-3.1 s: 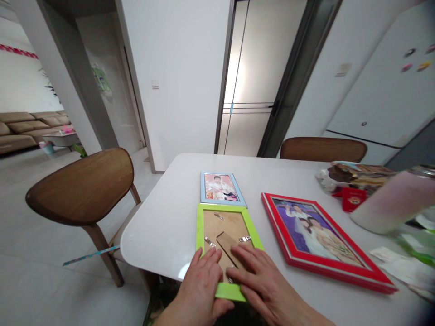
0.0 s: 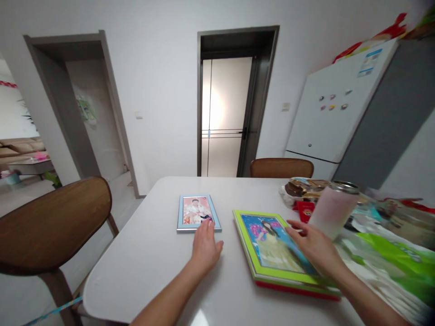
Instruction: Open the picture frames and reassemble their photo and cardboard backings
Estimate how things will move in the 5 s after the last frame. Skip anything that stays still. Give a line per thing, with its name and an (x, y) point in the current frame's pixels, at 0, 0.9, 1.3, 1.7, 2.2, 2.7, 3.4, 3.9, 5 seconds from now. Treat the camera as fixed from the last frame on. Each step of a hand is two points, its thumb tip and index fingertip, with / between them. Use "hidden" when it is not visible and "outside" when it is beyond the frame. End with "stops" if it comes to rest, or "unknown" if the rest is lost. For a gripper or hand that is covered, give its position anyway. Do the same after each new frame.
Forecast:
light blue picture frame: (197, 213) (187, 250) (185, 269) (191, 271) (194, 269) (196, 270) (192, 268) (195, 270) (198, 274)
brown cardboard backing with stand: hidden hidden (177, 270) (182, 270) (185, 266) (188, 269) (184, 265) (148, 274) (106, 278)
pink photo with cream paper back: (196, 211) (186, 245) hidden hidden hidden hidden hidden (197, 268) (158, 265)
left hand: (221, 248)/(217, 228) (180, 292)/(177, 274) (162, 307)/(155, 275) (171, 321)/(170, 288) (180, 321)/(181, 305) (179, 323)/(180, 304) (180, 322)/(182, 299) (138, 265)/(136, 255) (136, 275)/(135, 259)

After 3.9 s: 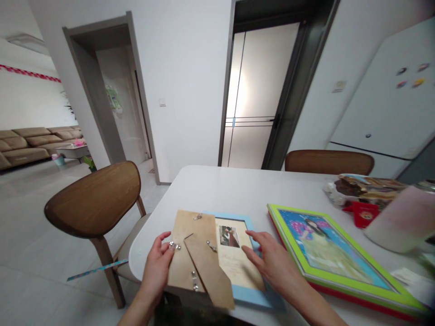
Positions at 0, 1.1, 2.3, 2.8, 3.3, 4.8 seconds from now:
brown cardboard backing with stand: (196, 253) (165, 251) (165, 251) (165, 251) (169, 252) (232, 253)
pink photo with cream paper back: (235, 254) (193, 245) (227, 248) (234, 255) (230, 254) hidden
left hand: (178, 243)/(173, 234) (176, 252)/(174, 237) (208, 257)/(202, 238) (227, 299)/(228, 269) (171, 292)/(174, 256) (239, 316)/(231, 289)
right hand: (245, 249)/(243, 236) (260, 254)/(257, 237) (240, 240)/(236, 226) (249, 243)/(242, 232) (221, 255)/(219, 241) (259, 284)/(249, 264)

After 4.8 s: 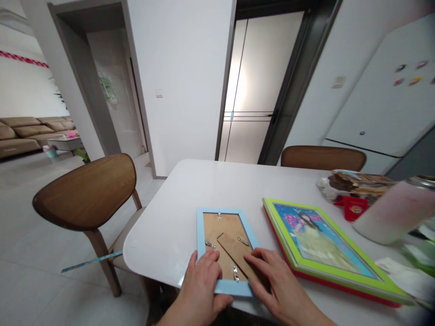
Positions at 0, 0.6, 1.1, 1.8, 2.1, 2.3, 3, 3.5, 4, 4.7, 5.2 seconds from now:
green picture frame: (318, 240) (318, 240) (318, 240) (318, 240) (318, 240) (318, 240) (318, 240) (318, 240) (318, 240) (291, 235) (221, 202)
red picture frame: (328, 283) (328, 283) (328, 283) (328, 283) (328, 283) (328, 283) (328, 283) (328, 283) (328, 283) (294, 259) (221, 214)
light blue picture frame: (227, 247) (228, 249) (227, 251) (226, 250) (225, 251) (225, 251) (226, 255) (222, 238) (312, 222) (290, 218) (221, 189)
pink photo with cream paper back: hidden hidden hidden hidden hidden hidden hidden hidden (309, 219) (288, 216) (221, 187)
left hand: (231, 305)/(225, 280) (227, 302)/(222, 280) (224, 304)/(220, 282) (221, 303)/(217, 281) (222, 305)/(217, 283) (221, 305)/(216, 284) (221, 311)/(218, 285) (219, 283)/(209, 273) (311, 244)/(276, 214) (279, 235)/(265, 222) unknown
right hand: (252, 274)/(243, 256) (249, 241)/(245, 244) (244, 244)/(241, 245) (228, 269)/(220, 274) (208, 243)/(206, 248) (207, 240)/(206, 246) (218, 217)/(219, 222) (244, 212)/(239, 209) (330, 219)/(326, 205) (316, 227)/(303, 221) (241, 188)/(241, 183)

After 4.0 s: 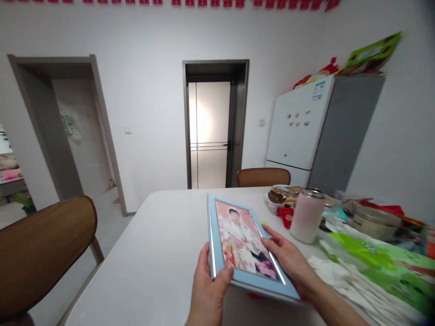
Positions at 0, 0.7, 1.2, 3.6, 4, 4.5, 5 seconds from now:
green picture frame: (265, 226) (243, 257) (186, 235) (180, 226) stops
red picture frame: (257, 296) (249, 281) (187, 249) stops
light blue picture frame: (243, 243) (238, 240) (185, 222) (195, 317) stops
pink photo with cream paper back: (243, 240) (238, 239) (185, 220) hidden hidden hidden hidden
left hand: (233, 264)/(218, 241) (230, 261)/(222, 249) unknown
right hand: (259, 236)/(260, 223) (258, 245)/(252, 240) (201, 218)/(202, 212) (215, 287)/(212, 268) (219, 295)/(215, 274) (208, 284)/(203, 278) (187, 270)/(184, 268)

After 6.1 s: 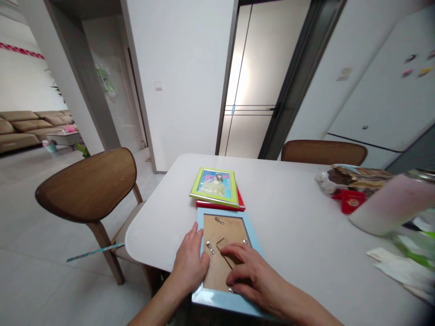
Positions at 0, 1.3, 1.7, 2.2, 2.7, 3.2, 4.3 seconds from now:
light blue picture frame: (231, 256) (233, 257) (234, 260) (248, 263) (253, 264) (249, 265) (249, 259)
brown cardboard backing with stand: (230, 253) (166, 244) (163, 244) stops
pink photo with cream paper back: hidden (230, 253) (234, 258) (244, 256) (206, 254) (206, 254) (249, 257)
left hand: (202, 253)/(203, 230) (156, 229)/(153, 219) (241, 315)/(229, 260) (259, 302)/(262, 258) (186, 273)/(183, 251) (195, 300)/(209, 263) (247, 325)/(247, 290)
right hand: (237, 286)/(229, 288) (244, 243)/(245, 227) (254, 244)/(252, 221) (267, 240)/(257, 233) (273, 243)/(269, 236) (270, 244)/(269, 236) (261, 237)/(252, 230)

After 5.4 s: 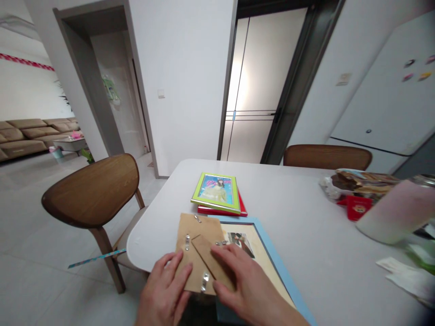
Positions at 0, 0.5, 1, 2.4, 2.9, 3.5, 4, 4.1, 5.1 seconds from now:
light blue picture frame: (251, 268) (251, 268) (248, 262) (248, 260) (247, 259) (242, 256) (245, 266) (245, 266) (315, 251)
brown cardboard backing with stand: (203, 254) (246, 261) (247, 261) (247, 259) (245, 256) (241, 255) (243, 266) (244, 266) hidden
pink photo with cream paper back: (250, 258) hidden hidden hidden hidden hidden hidden hidden (319, 247)
left hand: (186, 285)/(192, 265) (239, 303)/(243, 284) outside/(244, 279) (244, 325)/(239, 297) outside/(240, 296) (237, 323)/(234, 295) outside/(235, 303) outside/(235, 302) (317, 286)/(272, 236)
right hand: (220, 282)/(210, 252) (274, 289)/(261, 263) (272, 292)/(258, 266) (265, 252)/(259, 251) (225, 256)/(225, 265) (256, 295)/(246, 302) (232, 224)/(231, 227) (231, 224)/(231, 227) (317, 252)/(308, 238)

